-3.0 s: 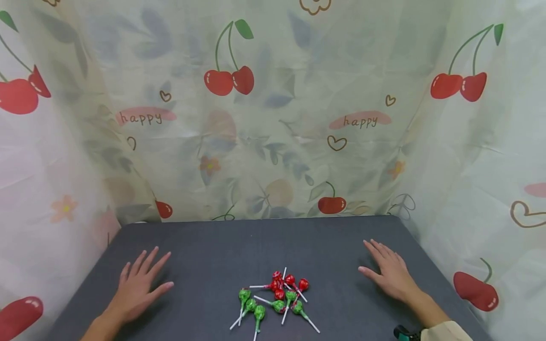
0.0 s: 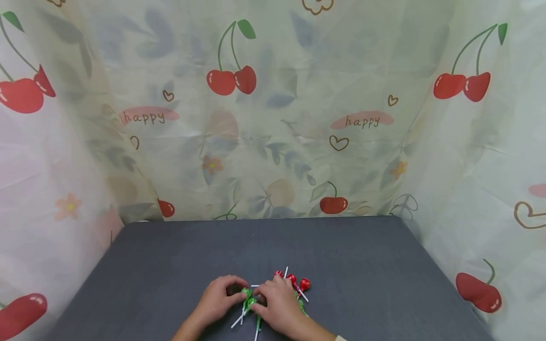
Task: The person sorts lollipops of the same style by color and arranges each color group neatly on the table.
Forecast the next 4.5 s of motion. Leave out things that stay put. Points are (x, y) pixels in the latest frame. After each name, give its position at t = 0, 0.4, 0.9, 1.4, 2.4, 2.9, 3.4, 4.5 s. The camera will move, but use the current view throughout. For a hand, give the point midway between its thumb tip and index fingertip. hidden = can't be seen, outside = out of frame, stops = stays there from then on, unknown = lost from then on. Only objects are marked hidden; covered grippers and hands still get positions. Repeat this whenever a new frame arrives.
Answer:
green lollipop: (246, 299) (245, 299) (236, 291) (231, 273) (220, 262) stops
green lollipop: (247, 310) (247, 308) (248, 309) (248, 309) (248, 310) (250, 310) (251, 309) (245, 261)
left hand: (249, 286) (250, 287) (240, 278) (233, 261) (223, 250) stops
right hand: (253, 297) (252, 299) (252, 299) (252, 299) (251, 298) (250, 300) (250, 301) (243, 254)

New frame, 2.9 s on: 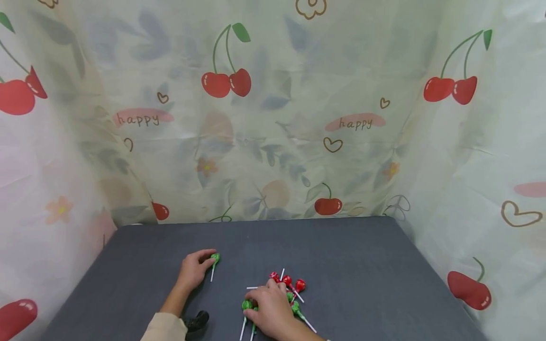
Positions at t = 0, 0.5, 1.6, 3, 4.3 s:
green lollipop: (246, 312) (246, 311) (240, 262) (231, 263) (225, 263)
right hand: (245, 302) (246, 302) (238, 255) (233, 253) (228, 252)

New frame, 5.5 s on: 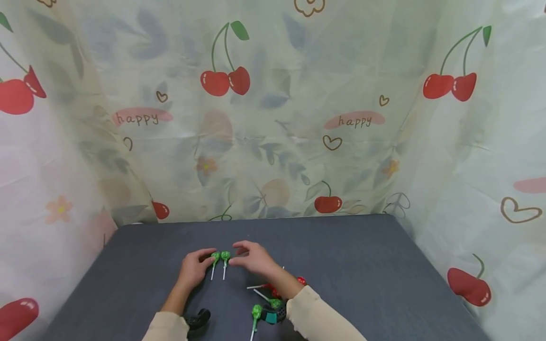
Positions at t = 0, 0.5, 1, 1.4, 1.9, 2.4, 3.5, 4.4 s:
green lollipop: (256, 318) (256, 318) (256, 318) (256, 318) (255, 318) (253, 310) (246, 258) (238, 259)
right hand: (233, 251) (242, 268) (250, 292) (251, 305) (251, 310) (249, 301) (242, 251) (240, 251)

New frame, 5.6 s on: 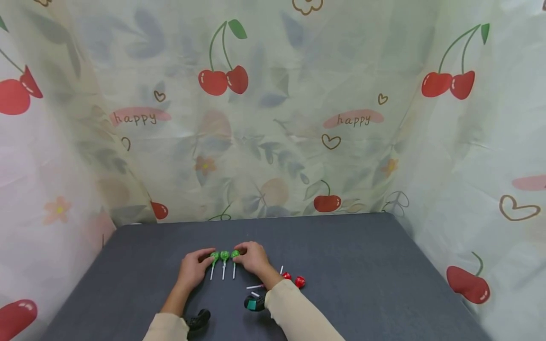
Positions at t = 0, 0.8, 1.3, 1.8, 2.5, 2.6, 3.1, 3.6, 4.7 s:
right hand: (236, 251) (236, 251) (236, 250) (237, 250) (230, 264) (229, 266) (226, 272) (226, 275) (238, 260)

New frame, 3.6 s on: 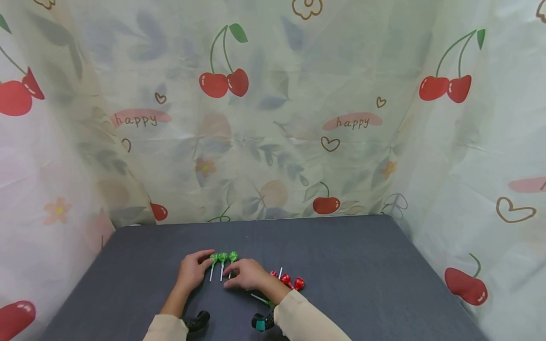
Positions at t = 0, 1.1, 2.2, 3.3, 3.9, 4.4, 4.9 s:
green lollipop: (268, 302) (268, 302) (268, 302) (271, 304) (270, 287) (268, 267) (262, 255)
right hand: (226, 276) (237, 261) (274, 288) (271, 309) (272, 287) (270, 268) (264, 252)

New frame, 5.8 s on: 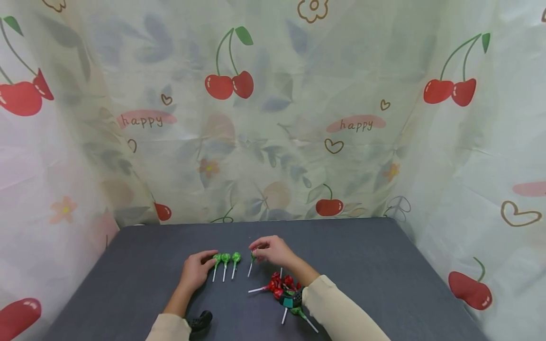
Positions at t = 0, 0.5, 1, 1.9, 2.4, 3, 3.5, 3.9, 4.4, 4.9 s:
right hand: (252, 248) (251, 251) (248, 253) (245, 253) (246, 251) (255, 244) (270, 250) (281, 268) (286, 288) (286, 291)

